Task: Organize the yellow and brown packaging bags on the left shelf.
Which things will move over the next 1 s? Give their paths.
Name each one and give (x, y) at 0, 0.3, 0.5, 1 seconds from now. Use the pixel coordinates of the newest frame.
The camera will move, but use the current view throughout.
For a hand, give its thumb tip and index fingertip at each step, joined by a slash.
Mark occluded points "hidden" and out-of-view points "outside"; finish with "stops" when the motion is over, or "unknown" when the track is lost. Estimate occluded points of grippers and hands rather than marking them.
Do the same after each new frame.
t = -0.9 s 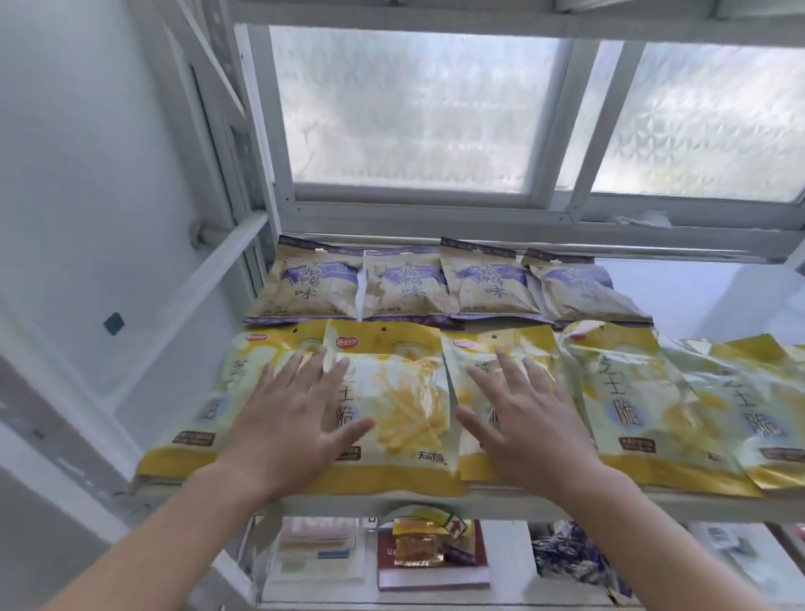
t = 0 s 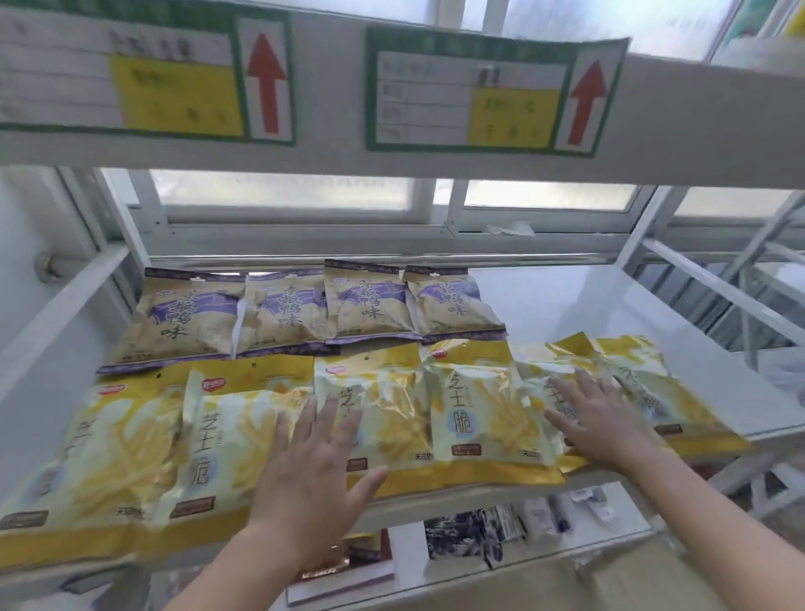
yellow snack bag: (664, 393) (675, 392) (673, 389) (701, 385)
left hand: (387, 462)/(361, 399) (536, 440)/(502, 378) (572, 433)/(528, 376) (639, 434)/(583, 377)
right hand: (547, 407)/(554, 374) (594, 389)/(602, 356) (637, 399)/(633, 369) (665, 398)/(656, 369)

